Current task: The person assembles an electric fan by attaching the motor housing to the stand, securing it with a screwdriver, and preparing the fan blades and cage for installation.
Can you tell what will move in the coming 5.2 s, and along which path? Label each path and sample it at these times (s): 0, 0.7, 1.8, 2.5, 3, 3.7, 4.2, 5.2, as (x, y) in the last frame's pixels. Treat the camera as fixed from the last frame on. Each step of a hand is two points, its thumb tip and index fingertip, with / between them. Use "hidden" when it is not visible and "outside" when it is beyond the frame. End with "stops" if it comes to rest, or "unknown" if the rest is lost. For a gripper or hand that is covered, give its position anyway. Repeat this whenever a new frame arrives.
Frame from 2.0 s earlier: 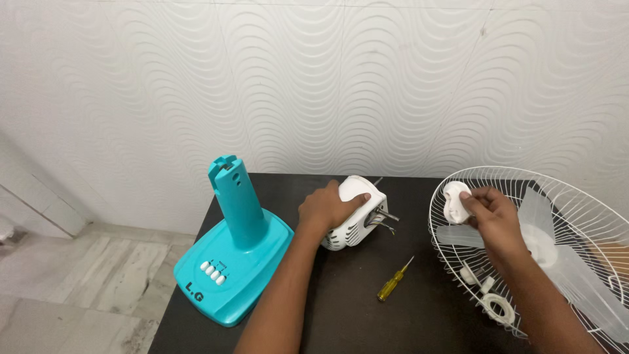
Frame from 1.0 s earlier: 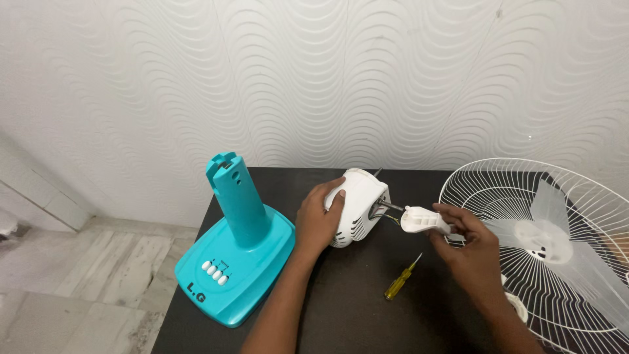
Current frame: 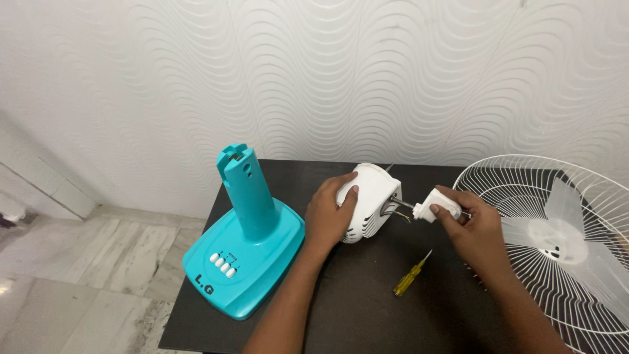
white plastic neck bracket: (437, 206) (397, 218) (402, 221) (400, 228) (403, 230) (406, 235) (418, 256) (414, 240)
turquoise fan stand with base: (252, 236) (252, 236) (252, 236) (252, 236) (252, 236) (282, 264) (315, 295) (566, 276)
left hand: (355, 189)/(355, 175) (355, 190)/(355, 176) (365, 202)/(362, 189) (371, 212)/(367, 193) (265, 199)/(205, 168) (301, 243)/(287, 203) (349, 272)/(322, 199) (407, 267)/(442, 228)
right hand: (435, 210)/(437, 190) (412, 210)/(399, 240) (408, 217)/(410, 209) (406, 222)/(408, 215) (412, 224)/(413, 217) (414, 223)/(420, 210) (410, 246)/(412, 219) (562, 260)/(571, 222)

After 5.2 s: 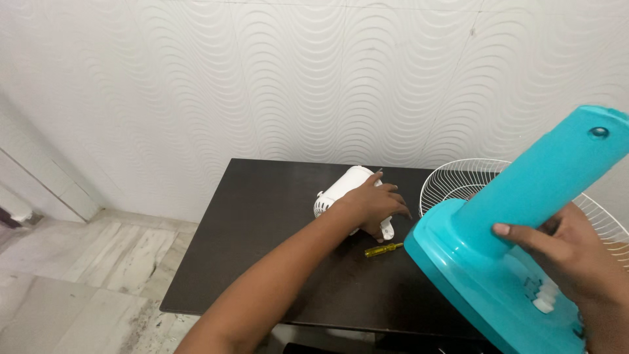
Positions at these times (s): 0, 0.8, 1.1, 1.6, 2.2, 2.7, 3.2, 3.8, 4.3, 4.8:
white fan motor housing: (346, 196) (287, 191) (272, 197) (268, 204) (263, 204) stops
white plastic neck bracket: (386, 227) (325, 190) (306, 188) (296, 186) (293, 185) (294, 191) (302, 199) (299, 195) stops
turquoise fan stand with base: (496, 241) (452, 153) (418, 134) (396, 146) (395, 169) (383, 173) (389, 182) (391, 187) (382, 189) (383, 192)
left hand: (377, 247)/(409, 215) (318, 205)/(325, 179) (298, 207)/(303, 175) (288, 205)/(292, 172) (284, 206)/(290, 176) (285, 208)/(290, 178) (296, 217)/(301, 188) (293, 214)/(298, 188) (293, 217)/(297, 187) (295, 210)/(295, 188)
right hand: (495, 229)/(508, 203) (376, 163)/(365, 129) (370, 174)/(348, 166) (336, 183)/(315, 156) (334, 208)/(320, 173) (323, 201)/(308, 172) (328, 212)/(313, 184) (313, 211)/(314, 183) (303, 214)/(304, 186) (305, 223)/(308, 196)

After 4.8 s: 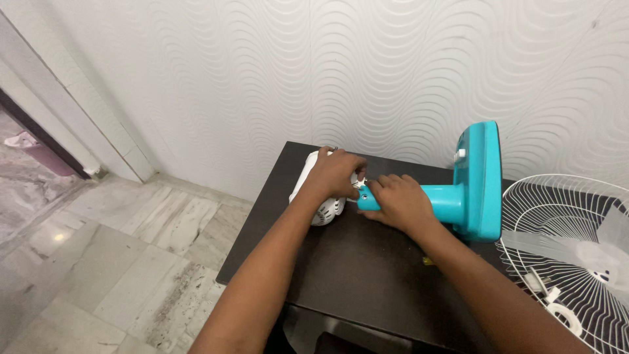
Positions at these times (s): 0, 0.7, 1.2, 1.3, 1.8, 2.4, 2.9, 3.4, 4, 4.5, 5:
white fan motor housing: (317, 190) (315, 187) (314, 187) (315, 187) (316, 188) (316, 187) (312, 187) (308, 189) (310, 190) (312, 188) (334, 194)
turquoise fan stand with base: (456, 194) (455, 193) (449, 186) (449, 186) (449, 186) (449, 186) (449, 186) (449, 186) (447, 182) (454, 181) (454, 181)
thin metal bolt: hidden hidden hidden hidden hidden hidden (410, 207) (360, 188) hidden hidden hidden
white round blade cap: (537, 277) (537, 277) (537, 277) (537, 277) (537, 277) (537, 277) (537, 277) (537, 277) (537, 277) (537, 277) (554, 271)
left hand: (356, 199)/(358, 177) (349, 208)/(362, 175) (352, 212)/(361, 179) (353, 211)/(360, 178) (352, 211)/(360, 176) (353, 211)/(360, 175) (350, 210)/(359, 175) (348, 204)/(355, 174) (351, 205)/(357, 174) (348, 211)/(358, 172) (495, 254)/(502, 229)
right hand: (365, 215)/(371, 187) (362, 211)/(374, 182) (522, 241)/(526, 232) (575, 254)/(574, 244) (551, 278)/(533, 266) (572, 273)/(575, 269) (413, 213)/(416, 204) (367, 191)/(361, 185) (365, 210)/(362, 186) (562, 286)/(562, 273) (549, 290)/(553, 276)

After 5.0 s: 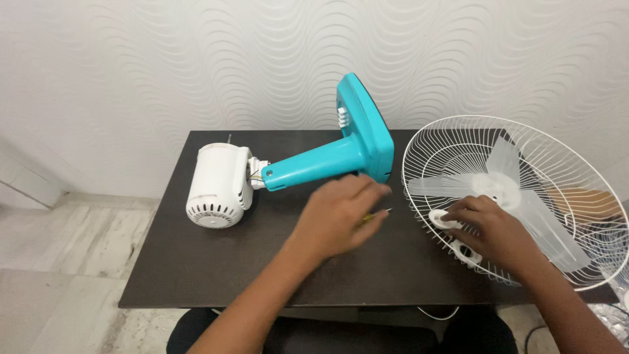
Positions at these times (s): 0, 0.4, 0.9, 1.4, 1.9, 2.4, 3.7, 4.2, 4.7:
white fan motor housing: (219, 185) (219, 185) (219, 185) (219, 185) (219, 185) (219, 185) (211, 190) (205, 189) (216, 192)
white round blade cap: (443, 218) (478, 217) (470, 233) (453, 213) (384, 203) (446, 221) stops
small metal nut: hidden hidden hidden (452, 213) (372, 227) (339, 231) (292, 200) (289, 207) hidden
left hand: (381, 217)/(383, 192) (414, 224)/(430, 216) (415, 236)/(426, 227) (400, 194)/(415, 185) (354, 195)/(384, 189) (307, 200)/(343, 187) (268, 194)/(271, 170) (262, 207)/(250, 174) (272, 186)/(269, 174)
right hand: (446, 235)/(447, 222) (480, 233)/(486, 227) (473, 244)/(481, 229) (448, 235)/(455, 199) (397, 229)/(373, 206) (457, 223)/(475, 194) (293, 197)/(292, 198) (290, 208)/(290, 205) (294, 199)/(291, 198)

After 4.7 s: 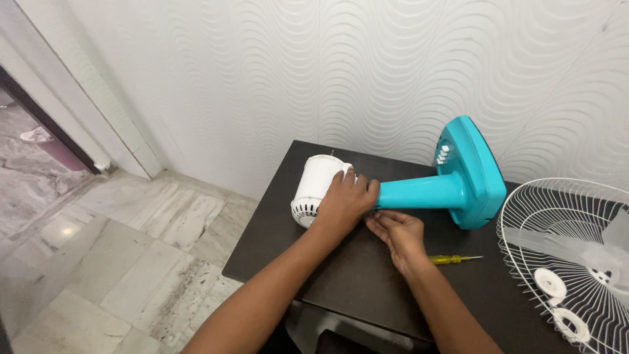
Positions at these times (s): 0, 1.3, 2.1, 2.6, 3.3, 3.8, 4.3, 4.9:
white fan motor housing: (320, 190) (322, 204) stops
turquoise fan stand with base: (450, 187) (457, 172) stops
left hand: (366, 197)/(367, 185) (368, 177)/(362, 164) (373, 176)/(363, 162) stops
right hand: (380, 214)/(376, 212) (373, 192)/(373, 186) (366, 187)/(367, 186) (370, 184)/(369, 184) (364, 192)/(355, 188) (367, 184)/(362, 189) stops

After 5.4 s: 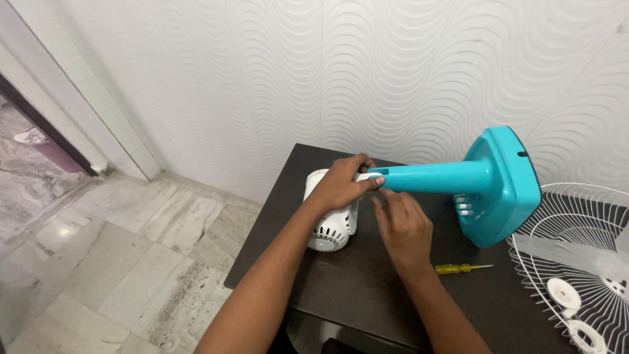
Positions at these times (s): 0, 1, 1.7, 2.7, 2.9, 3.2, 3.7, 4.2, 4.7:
white plastic neck bracket: (368, 178) (369, 180) (369, 178) (348, 169) (351, 170) (357, 173) (369, 180) stops
turquoise fan stand with base: (475, 181) (478, 185) (478, 181) (452, 173) (457, 176) (463, 179) (476, 183) stops
small metal nut: hidden hidden hidden (353, 204) (358, 203) (366, 201) (380, 198) stops
left hand: (383, 183)/(371, 171) (383, 181)/(373, 174) (383, 181)/(372, 174) (363, 164)/(355, 160) (367, 167)/(356, 160) (371, 174)/(362, 168) (384, 183)/(373, 174) stops
right hand: (375, 199)/(383, 191) (376, 196)/(379, 189) (383, 201)/(377, 191) (364, 221)/(365, 204) (359, 212)/(355, 204) (359, 223)/(361, 218) (383, 203)/(383, 197) (376, 198)/(378, 194) (378, 200)/(379, 198)

